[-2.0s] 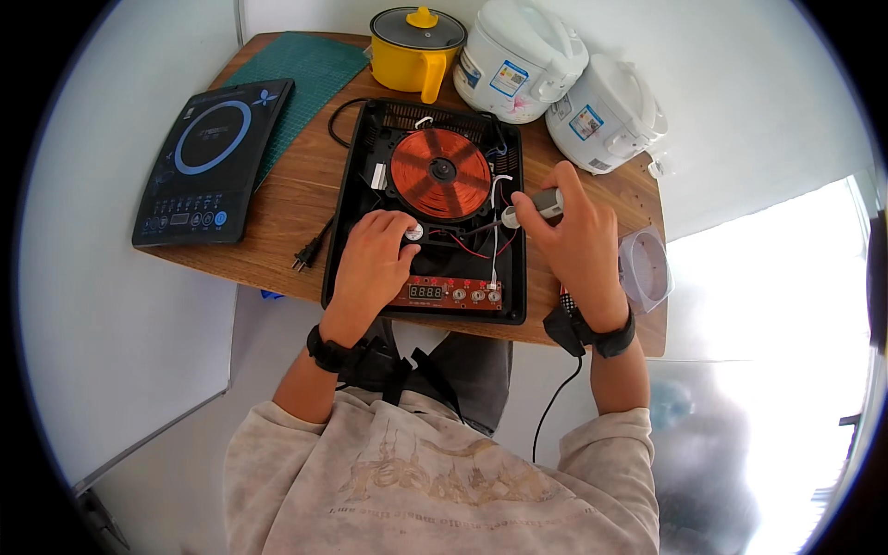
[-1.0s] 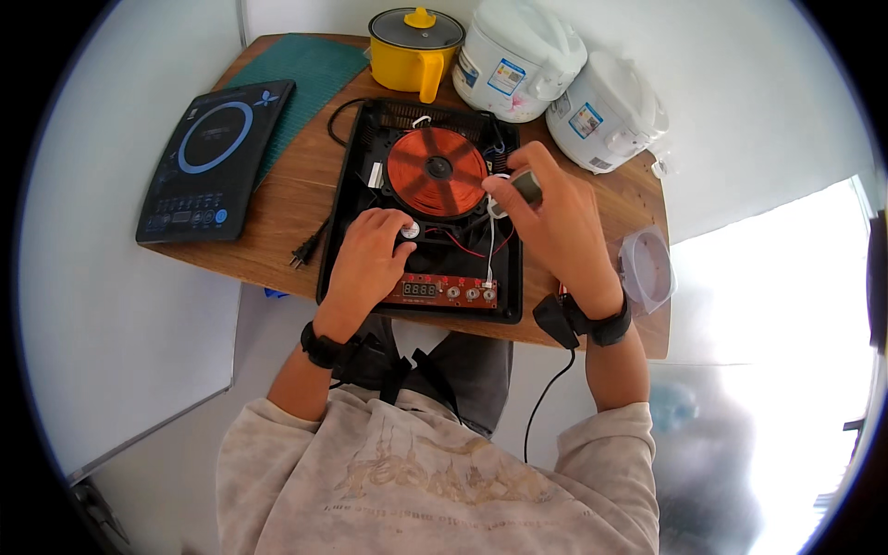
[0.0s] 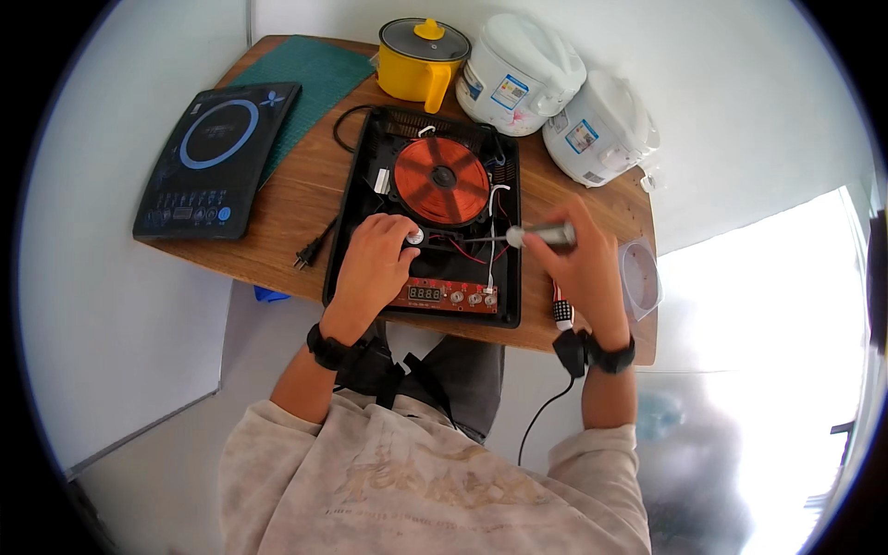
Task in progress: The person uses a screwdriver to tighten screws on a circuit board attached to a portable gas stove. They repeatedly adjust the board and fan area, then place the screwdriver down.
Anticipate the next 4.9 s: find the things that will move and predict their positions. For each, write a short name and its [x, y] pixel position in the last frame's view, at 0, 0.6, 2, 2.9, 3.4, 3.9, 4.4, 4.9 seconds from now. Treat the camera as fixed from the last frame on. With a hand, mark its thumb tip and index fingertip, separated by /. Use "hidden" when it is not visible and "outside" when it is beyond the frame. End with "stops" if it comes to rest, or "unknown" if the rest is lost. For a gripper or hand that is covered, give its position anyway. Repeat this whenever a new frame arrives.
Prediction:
grey and white handled screwdriver: [527, 236] [536, 271] [521, 249] [521, 225] [518, 216] [508, 200] [493, 205] [489, 208]
right hand: [529, 237]/[553, 222] [545, 283]/[546, 263] [515, 252]/[534, 241] [527, 213]/[557, 199] [516, 203]/[545, 189] [503, 195]/[525, 171] [485, 192]/[504, 172] [486, 197]/[512, 182]

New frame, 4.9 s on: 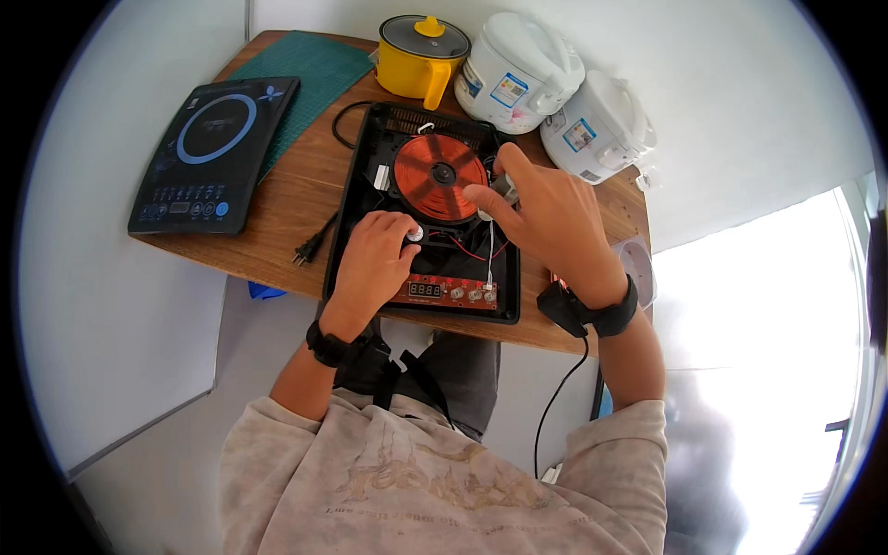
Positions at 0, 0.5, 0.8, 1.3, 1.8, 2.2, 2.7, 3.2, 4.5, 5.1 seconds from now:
grey and white handled screwdriver: [491, 204] [487, 202] [501, 208] [508, 211] [505, 205] [505, 201] [504, 205] [529, 222] [523, 232] [517, 224]
right hand: [488, 193]/[514, 178] [476, 209]/[491, 182] [492, 201]/[516, 185] [505, 190]/[530, 187] [495, 195]/[522, 182] [497, 199]/[516, 171] [501, 192]/[496, 173] [533, 222]/[551, 196] [527, 235]/[543, 212] [519, 218]/[537, 207]

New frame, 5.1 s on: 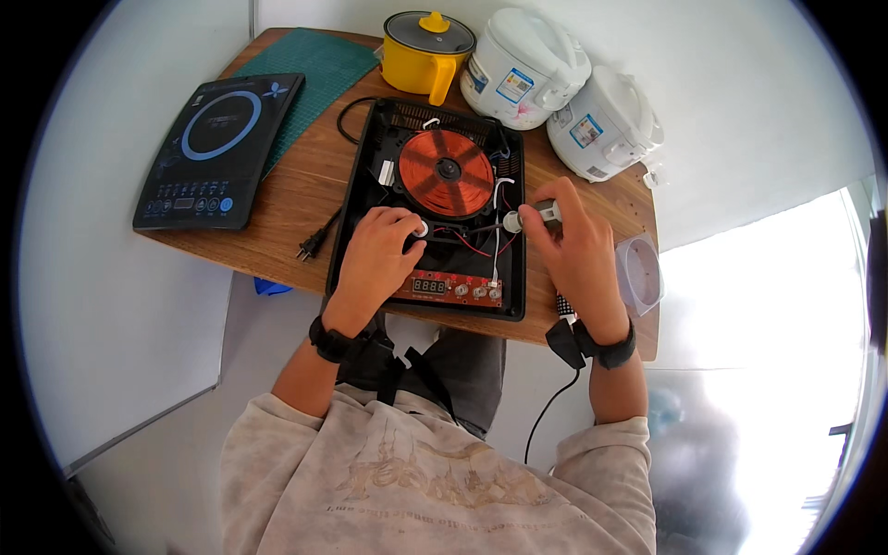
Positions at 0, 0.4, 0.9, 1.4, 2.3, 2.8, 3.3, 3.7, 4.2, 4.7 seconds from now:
grey and white handled screwdriver: [520, 219] [524, 211] [523, 207] [506, 203] [537, 232] [532, 233] [534, 234] [534, 231] [526, 215] [511, 208]
right hand: [522, 214]/[541, 202] [525, 201]/[542, 190] [519, 201]/[542, 183] [497, 206]/[518, 179] [550, 235]/[564, 222] [548, 246]/[561, 222] [549, 245]/[562, 221] [552, 240]/[559, 221] [531, 196]/[553, 188] [507, 195]/[540, 183]

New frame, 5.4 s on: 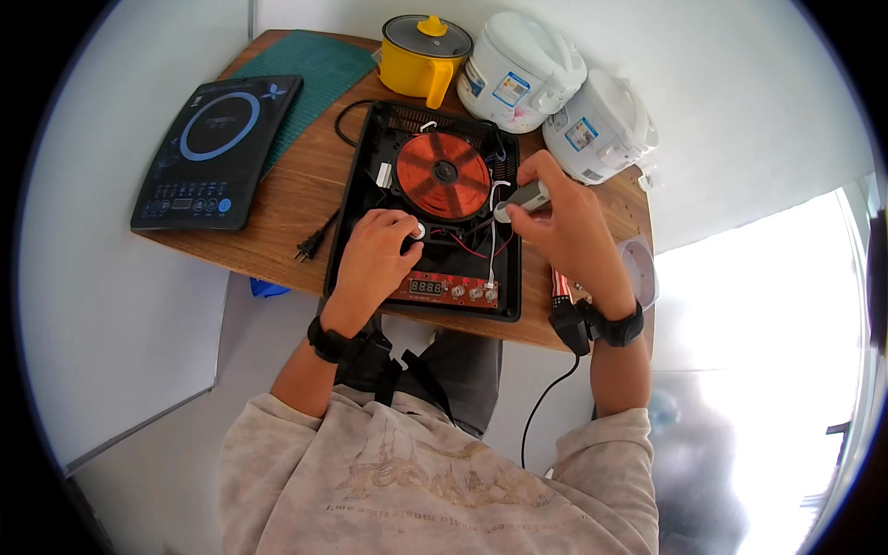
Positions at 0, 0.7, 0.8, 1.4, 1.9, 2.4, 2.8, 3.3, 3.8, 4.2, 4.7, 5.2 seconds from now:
grey and white handled screwdriver: [512, 207] [511, 230] [522, 247] [507, 294] [502, 299] [512, 300] [531, 285] [550, 241] [541, 194] [530, 189] [538, 202] [539, 203]
left hand: [416, 246]/[413, 233] [417, 247]/[414, 235] [417, 247]/[414, 234] [412, 246]/[409, 232] [408, 245]/[406, 229] [434, 249]/[429, 226] [456, 269]/[443, 228] [445, 264]/[447, 232] [449, 275]/[452, 249] [449, 274]/[454, 250] [448, 268]/[456, 244] [443, 269]/[449, 243]
right hand: [511, 210]/[527, 183] [509, 231]/[530, 214] [523, 252]/[541, 235] [514, 313]/[516, 294] [504, 322]/[503, 306] [512, 318]/[522, 301] [531, 302]/[549, 287] [552, 243]/[577, 221] [545, 187]/[567, 157] [542, 179]/[560, 150] [552, 194]/[572, 163] [551, 198]/[571, 164]

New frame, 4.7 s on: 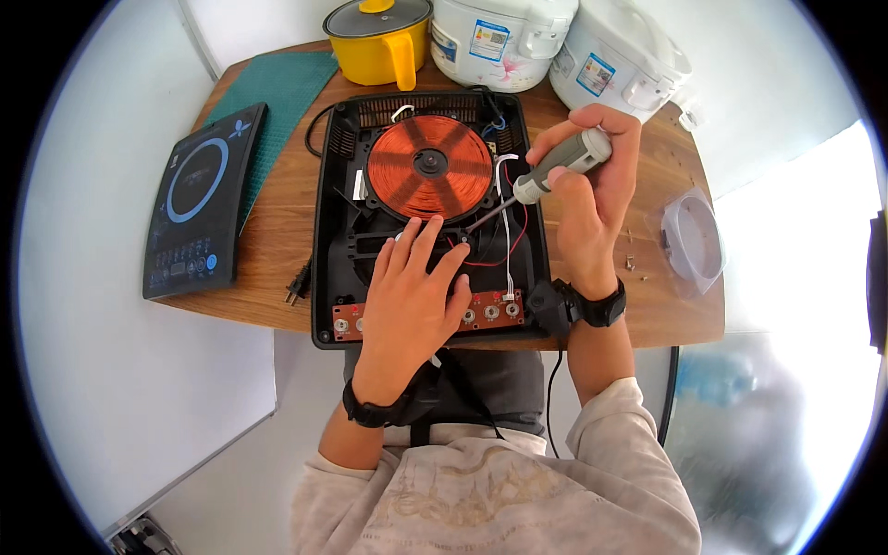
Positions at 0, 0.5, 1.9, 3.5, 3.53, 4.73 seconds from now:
grey and white handled screwdriver: [538, 180] [540, 183] [509, 176] [484, 187] [485, 187] [520, 210]
left hand: [455, 279]/[459, 248] [449, 281]/[450, 248] [456, 278]/[459, 251] [455, 279]/[459, 255] [455, 279]/[459, 255] [431, 245]/[429, 237]
right hand: [557, 164]/[574, 114] [556, 171]/[572, 116] [498, 169]/[512, 120] [494, 160]/[502, 116] [495, 158]/[504, 113] [514, 214]/[536, 146]

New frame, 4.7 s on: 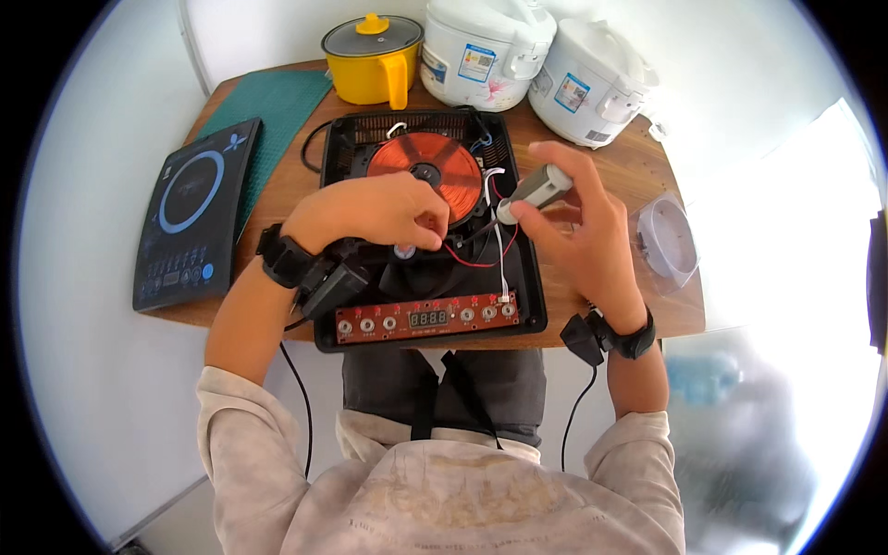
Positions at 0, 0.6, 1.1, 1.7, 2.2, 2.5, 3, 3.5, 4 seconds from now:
grey and white handled screwdriver: [518, 204] [528, 207] [532, 204] [518, 194] [493, 185] [482, 181] [485, 189] [503, 187] [557, 213]
left hand: [432, 245]/[429, 239] [447, 249]/[448, 236] [446, 248]/[460, 240] [441, 248]/[456, 234] [443, 247]/[443, 229] stops
right hand: [513, 208]/[530, 150] [518, 213]/[559, 156] [531, 205]/[568, 155] [534, 187]/[543, 141] [518, 168]/[526, 133] [499, 176]/[509, 135] [509, 187]/[522, 155] [531, 182]/[543, 143] [568, 197]/[590, 188]

